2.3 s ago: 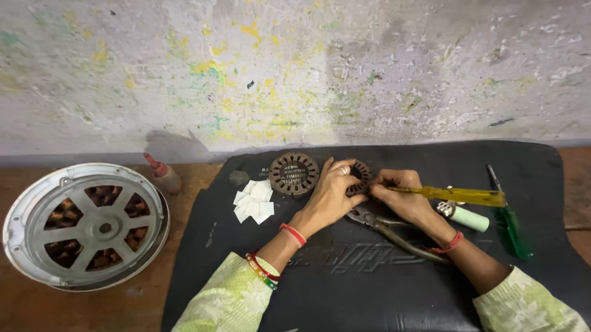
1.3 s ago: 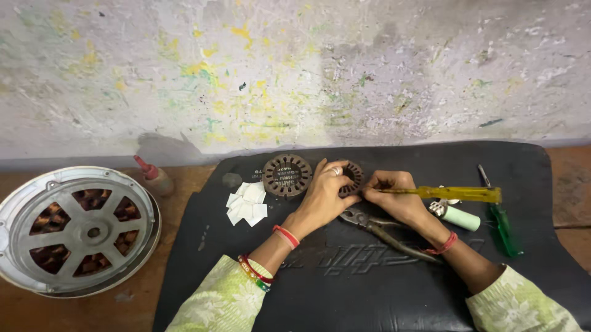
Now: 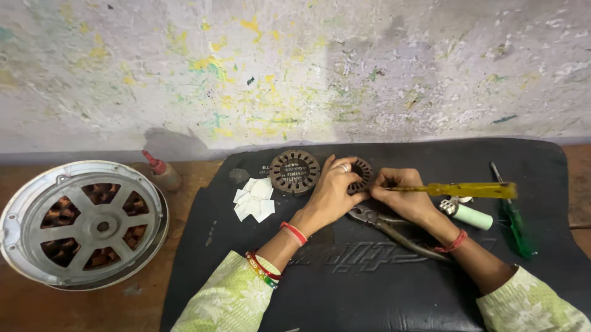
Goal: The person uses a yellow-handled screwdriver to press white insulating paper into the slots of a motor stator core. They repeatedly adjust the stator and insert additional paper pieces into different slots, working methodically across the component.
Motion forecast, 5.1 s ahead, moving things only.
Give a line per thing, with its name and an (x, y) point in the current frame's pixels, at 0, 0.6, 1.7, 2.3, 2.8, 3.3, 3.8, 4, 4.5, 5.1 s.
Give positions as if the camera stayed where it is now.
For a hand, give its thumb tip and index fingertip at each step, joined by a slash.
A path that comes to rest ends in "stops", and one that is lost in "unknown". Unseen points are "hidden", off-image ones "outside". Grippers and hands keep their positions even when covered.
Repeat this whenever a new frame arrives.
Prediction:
yellow-handled screwdriver: (441, 189) (447, 188) (445, 186) (466, 180) (451, 176) stops
left hand: (365, 198)/(359, 183) (366, 199)/(359, 183) (367, 199)/(360, 180) (348, 165)/(347, 149) (335, 158)/(342, 150) (354, 183)/(337, 146) (359, 198)/(340, 147) (356, 185)/(338, 144) (345, 172)/(337, 147) (337, 168)/(334, 145)
right hand: (374, 187)/(379, 190) (378, 184)/(380, 187) (377, 185)/(382, 188) (394, 163)/(395, 175) (413, 152)/(404, 165) (439, 143)/(408, 170) (431, 145)/(388, 155) (421, 147)/(388, 151) (388, 187)/(386, 177) (411, 171)/(403, 163)

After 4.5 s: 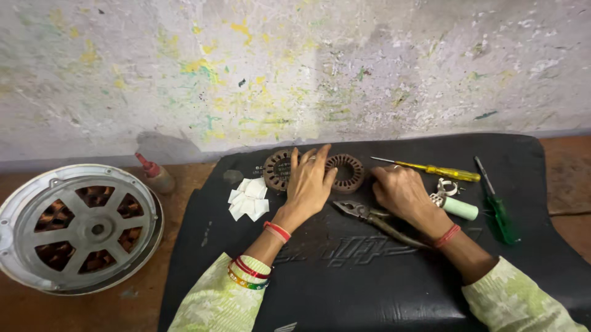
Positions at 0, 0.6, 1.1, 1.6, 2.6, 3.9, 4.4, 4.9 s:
thick rusty stator core with narrow slots: (344, 172) (344, 172) (344, 172) (343, 171) (366, 152) (350, 162) (350, 167) (401, 146)
left hand: (335, 169)/(327, 145) (327, 166)/(324, 144) (324, 157)/(320, 140) (313, 145)/(315, 138) (339, 161)/(328, 142) (345, 169)/(343, 147) (336, 156)/(339, 143) (309, 169)/(284, 132)
right hand: (378, 183)/(375, 174) (400, 166)/(392, 159) (387, 165)/(386, 152) (335, 184)/(349, 141) (346, 180)/(380, 117) (358, 159)/(361, 150) (336, 197)/(349, 136) (385, 164)/(408, 123)

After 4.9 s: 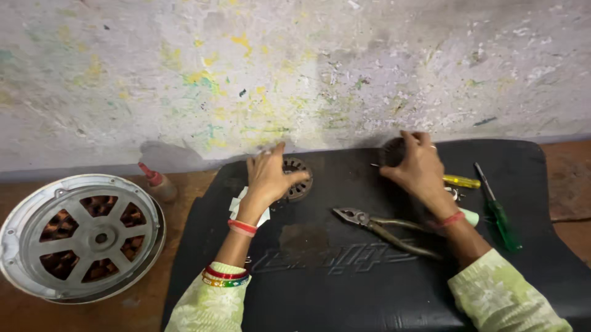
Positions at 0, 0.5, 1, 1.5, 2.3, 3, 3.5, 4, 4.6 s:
thick rusty stator core with narrow slots: (395, 155) (406, 166) stops
thin gray-brown stator core with wide slots: (291, 180) (294, 175) (334, 169) (332, 173) (334, 173) (328, 170) stops
left hand: (307, 177)/(283, 140) (307, 198)/(295, 139) (341, 197)/(336, 138) (316, 162)/(312, 151) (291, 142)/(332, 145) (282, 169)/(279, 160) (249, 191)/(251, 181) (294, 169)/(287, 167) (328, 163)/(336, 158)
right hand: (383, 172)/(404, 131) (371, 163)/(387, 133) (353, 168)/(349, 156) (356, 163)/(355, 151) (338, 200)/(350, 145) (348, 179)/(341, 159) (343, 181)/(341, 153) (326, 193)/(332, 149) (334, 186)/(334, 169)

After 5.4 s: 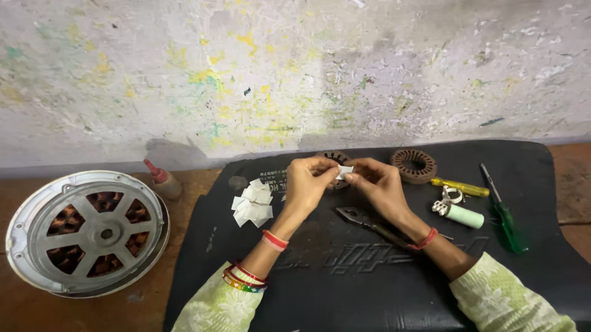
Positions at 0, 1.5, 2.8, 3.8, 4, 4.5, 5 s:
thick rusty stator core with narrow slots: (414, 165) (414, 165) (407, 162) (379, 180) (379, 180) (379, 180) (380, 186)
metal pliers: (380, 229) (366, 219) (369, 216) (369, 224) (369, 228) (409, 183) (403, 181)
small white insulating paper piece: (344, 172) (333, 171) (338, 179) (333, 172) (330, 169) (331, 168) (324, 161)
left hand: (338, 169)/(339, 166) (327, 167)/(326, 163) (343, 185)/(339, 175) (339, 177)/(335, 168) (337, 174)/(333, 164) (335, 172)/(333, 161) (328, 165)/(325, 154)
right hand: (351, 175)/(348, 171) (347, 187)/(361, 178) (392, 180)/(412, 138) (350, 219)/(359, 179) (351, 215)/(360, 180) (392, 167)/(400, 152) (385, 213)/(369, 153)

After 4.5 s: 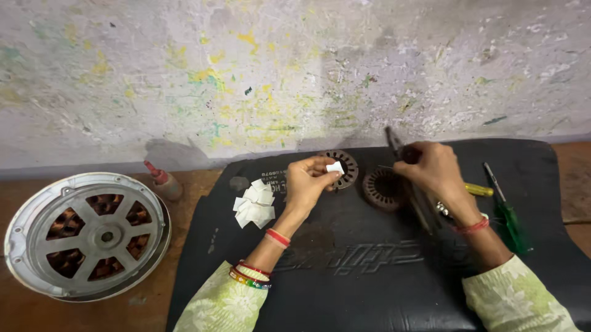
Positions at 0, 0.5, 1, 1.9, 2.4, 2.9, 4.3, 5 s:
yellow-handled screwdriver: (469, 188) (469, 188) (469, 188) (469, 188) (462, 170) (455, 153) (413, 182) (415, 184)
thick rusty stator core with narrow slots: (385, 188) (385, 186) (342, 221) stops
small white insulating paper piece: (334, 168) (327, 161) (322, 158) (344, 200) stops
left hand: (338, 172)/(335, 161) (331, 165)/(328, 154) (327, 165)/(324, 153) (347, 211)/(346, 195) stops
right hand: (395, 167)/(404, 152) (388, 213)/(372, 153) (349, 248)/(338, 201) (414, 170)/(415, 159) (420, 177)/(415, 169) (424, 168)/(419, 161) (363, 201)/(367, 194) (362, 199)/(368, 196)

